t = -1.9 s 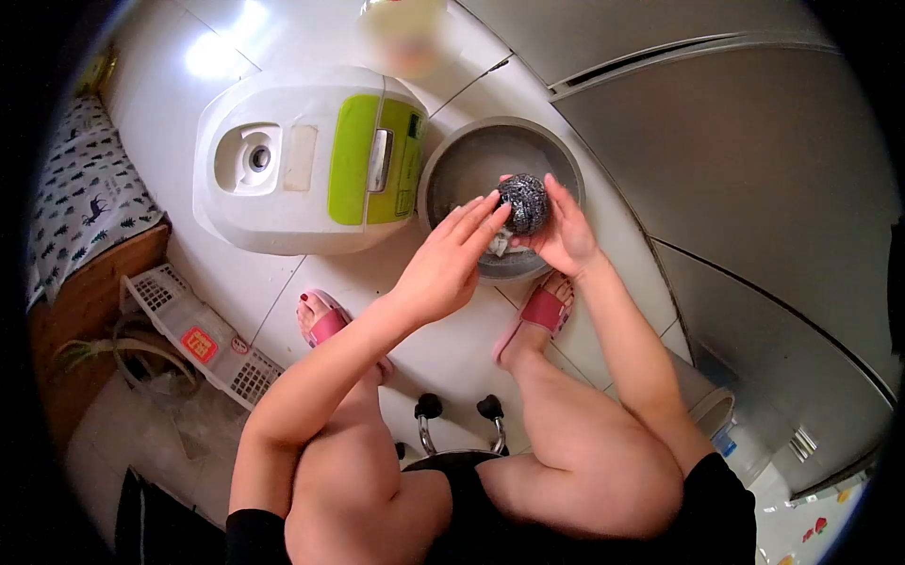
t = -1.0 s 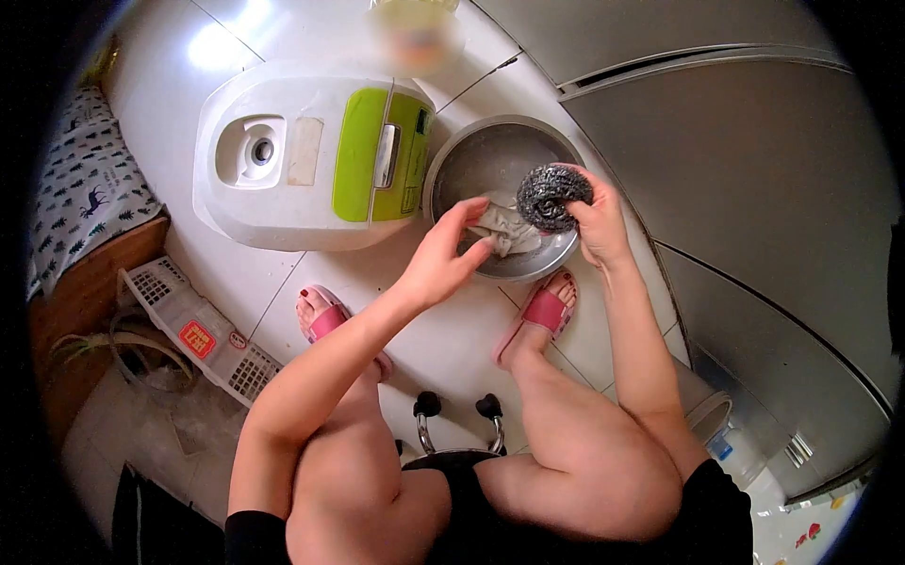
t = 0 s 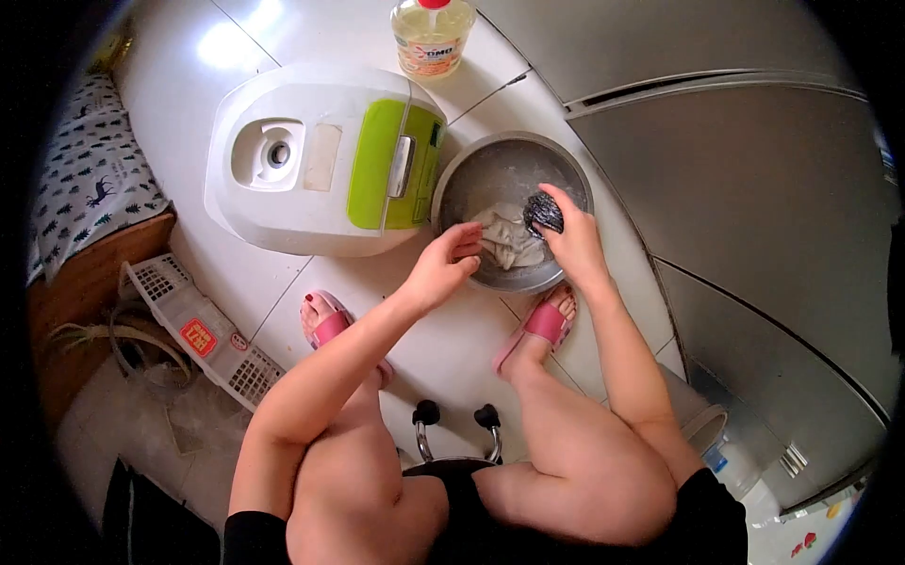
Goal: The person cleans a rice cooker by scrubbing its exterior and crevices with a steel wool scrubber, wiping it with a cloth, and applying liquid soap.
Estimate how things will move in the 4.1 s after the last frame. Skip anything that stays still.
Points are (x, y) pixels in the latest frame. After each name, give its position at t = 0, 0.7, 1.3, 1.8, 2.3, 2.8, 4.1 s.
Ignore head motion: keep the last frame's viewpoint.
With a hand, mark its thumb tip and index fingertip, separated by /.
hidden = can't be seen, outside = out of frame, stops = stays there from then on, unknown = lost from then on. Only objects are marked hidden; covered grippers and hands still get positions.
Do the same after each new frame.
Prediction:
steel wool scrubber: (544, 215) (531, 200) (322, 123) (325, 112) (327, 209) (299, 169) (327, 179)
white and green rice cooker: (325, 161) (325, 161) (325, 161) (326, 159) (324, 190) stops
left hand: (475, 262)/(481, 225) (421, 255)/(450, 227) (350, 209)/(283, 154) (383, 225)/(283, 154) (335, 290)/(275, 203) (292, 213)/(255, 173) (290, 209)/(249, 175)
right hand: (539, 217)/(544, 178) (522, 214)/(530, 173) (326, 164)/(302, 109) (327, 150)/(296, 111) (321, 249)/(300, 199) (303, 191)/(279, 175) (328, 200)/(303, 179)

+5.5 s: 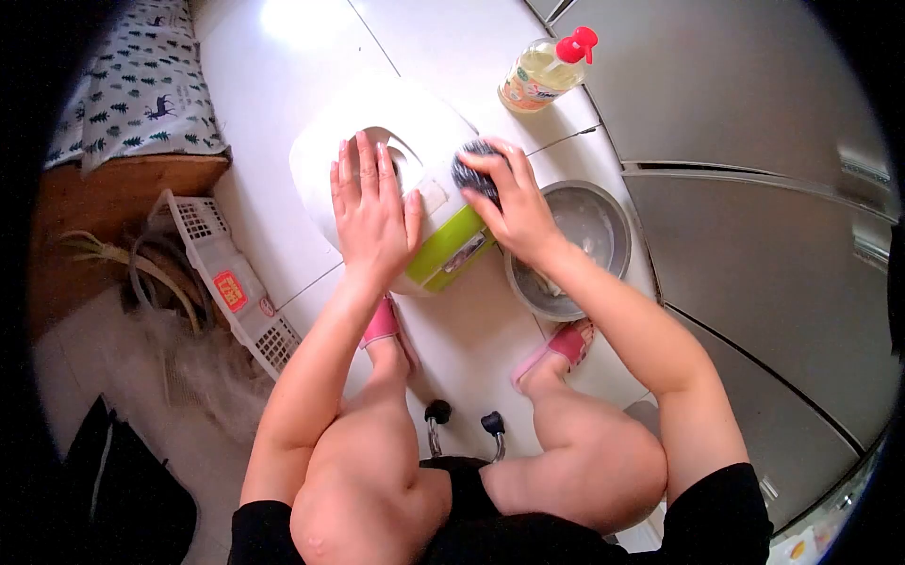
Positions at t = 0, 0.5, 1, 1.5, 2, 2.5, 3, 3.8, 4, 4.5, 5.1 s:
steel wool scrubber: (478, 169) (398, 99) (492, 173) (332, 114) (339, 119) (336, 126) (347, 117) (377, 91) (308, 132) (379, 93) (327, 231)
white and green rice cooker: (399, 184) (405, 182) (398, 181) (391, 180) (394, 186) (391, 186) (387, 185) (377, 185) (382, 183) (375, 183) (355, 189)
right hand: (464, 197)/(466, 156) (385, 105)/(387, 82) (481, 192)/(485, 151) (328, 125)/(321, 103) (335, 141)/(330, 121) (333, 142)/(325, 120) (344, 133)/(336, 107) (368, 99)/(375, 74) (309, 140)/(304, 125) (371, 96)/(376, 80) (344, 249)/(315, 234)

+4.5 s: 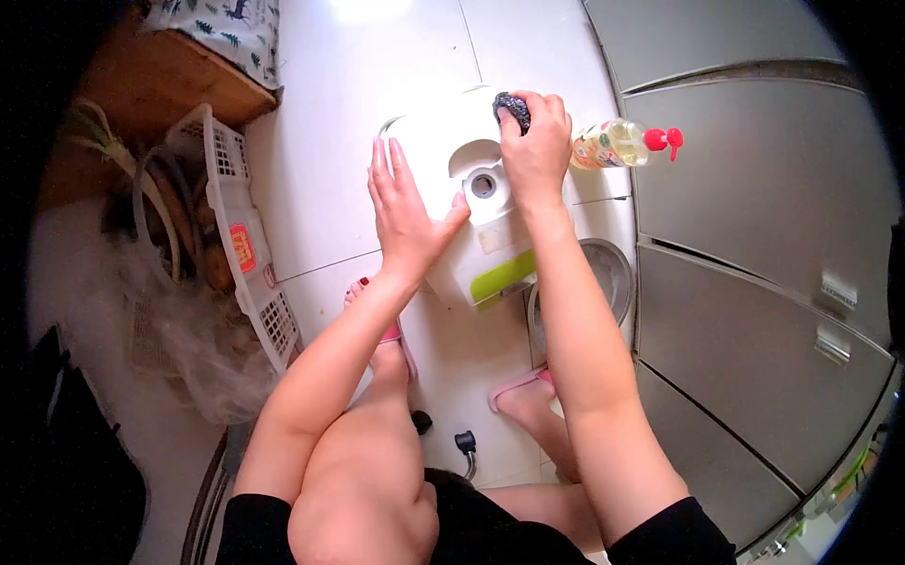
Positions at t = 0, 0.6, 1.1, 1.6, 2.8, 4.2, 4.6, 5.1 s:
steel wool scrubber: (512, 113) (430, 226) (431, 197) (432, 153) (408, 222) (393, 167) (456, 285) (401, 225)
left hand: (461, 195)/(391, 141) (380, 183)/(376, 137) (384, 179)/(381, 139) (383, 177)/(380, 138) (369, 199)/(372, 143) (363, 187)/(374, 144) (375, 199)/(376, 152) (365, 204)/(373, 162)
right hand: (505, 113)/(513, 99) (432, 249)/(414, 225) (439, 224)/(420, 191) (437, 175)/(422, 140) (417, 234)/(393, 215) (392, 187)/(382, 164) (459, 301)/(441, 282) (405, 245)/(390, 223)

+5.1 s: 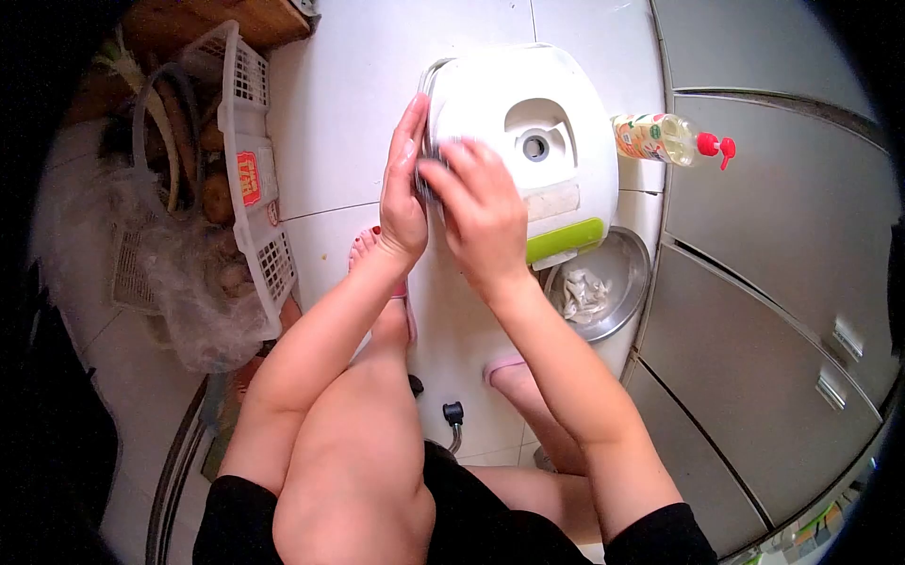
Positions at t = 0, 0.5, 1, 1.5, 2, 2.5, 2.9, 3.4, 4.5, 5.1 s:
steel wool scrubber: (437, 174) (438, 137) (461, 243) (460, 82) (464, 226) (630, 277) (625, 310) (602, 261) stops
white cloth: (585, 294) (585, 294) (585, 294) (585, 294) (585, 294) (585, 294) (585, 294) (591, 297) (617, 315) (614, 327)
left hand: (404, 142)/(418, 99) (416, 171)/(416, 120) (397, 165)/(407, 124) (400, 165)/(409, 123) (425, 169)/(412, 118) (547, 232)/(587, 180) (584, 312)/(617, 315) (565, 298)/(572, 287) (617, 277)/(623, 291) (601, 277)/(610, 289)
right hand: (442, 195)/(430, 167) (441, 153)/(432, 127) (461, 259)/(447, 238) (452, 94)/(453, 64) (467, 252)/(452, 220) (667, 264)/(623, 252) (650, 311)/(636, 296) (590, 300)/(615, 286) (613, 313)/(636, 306) (663, 307)/(642, 319)

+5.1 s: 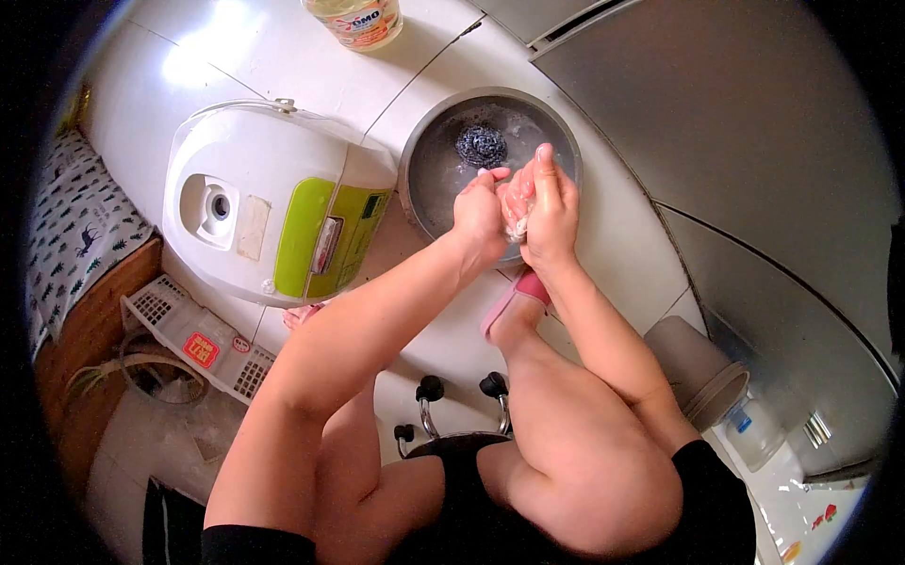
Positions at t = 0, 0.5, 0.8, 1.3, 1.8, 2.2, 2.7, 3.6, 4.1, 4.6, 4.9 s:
white cloth: (516, 223) (516, 222) (518, 193) (526, 211) (414, 246) (245, 267) (257, 253) (137, 192) (163, 189) (182, 202) (200, 210)
white and green rice cooker: (277, 205) (277, 205) (277, 205) (277, 205) (277, 205) (277, 205) (277, 205) (253, 181) (252, 179) (241, 183) (243, 182)
left hand: (481, 169)/(507, 171) (503, 174)/(519, 179) (498, 188)/(499, 179) (521, 209)/(495, 190) (372, 288)/(361, 193) (249, 347)/(227, 337) (306, 306)/(267, 280) (165, 201)/(140, 180) (203, 160)/(184, 115) (247, 244)/(235, 196) (264, 275)/(262, 237)
right hand: (545, 148)/(530, 189) (515, 155)/(509, 197) (538, 172)/(540, 173) (545, 222)/(555, 201) (490, 252)/(480, 204) (294, 246)/(257, 174) (276, 288)/(234, 271) (148, 180)/(143, 164) (208, 137)/(203, 89) (302, 245)/(241, 157) (328, 243)/(279, 192)

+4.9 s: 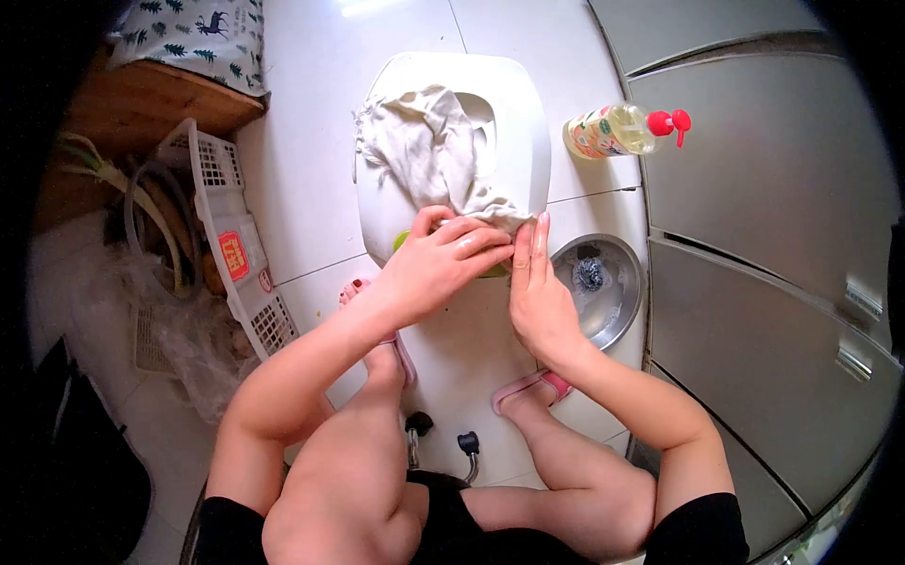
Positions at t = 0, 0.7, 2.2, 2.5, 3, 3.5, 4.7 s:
white cloth: (437, 158) (444, 59) (467, 242) (504, 235) (501, 277) (435, 303) (590, 314)
left hand: (471, 271)/(511, 248) (388, 61)/(404, 43) (425, 279)/(432, 271) (478, 268)/(491, 255) (454, 317)/(479, 299) (413, 313)/(430, 300) (520, 338)/(537, 343)
right hand: (521, 283)/(530, 224) (518, 76)/(500, 57) (515, 257)/(501, 252) (535, 272)/(531, 251) (503, 297)/(523, 264) (455, 289)/(447, 286) (604, 311)/(615, 292)

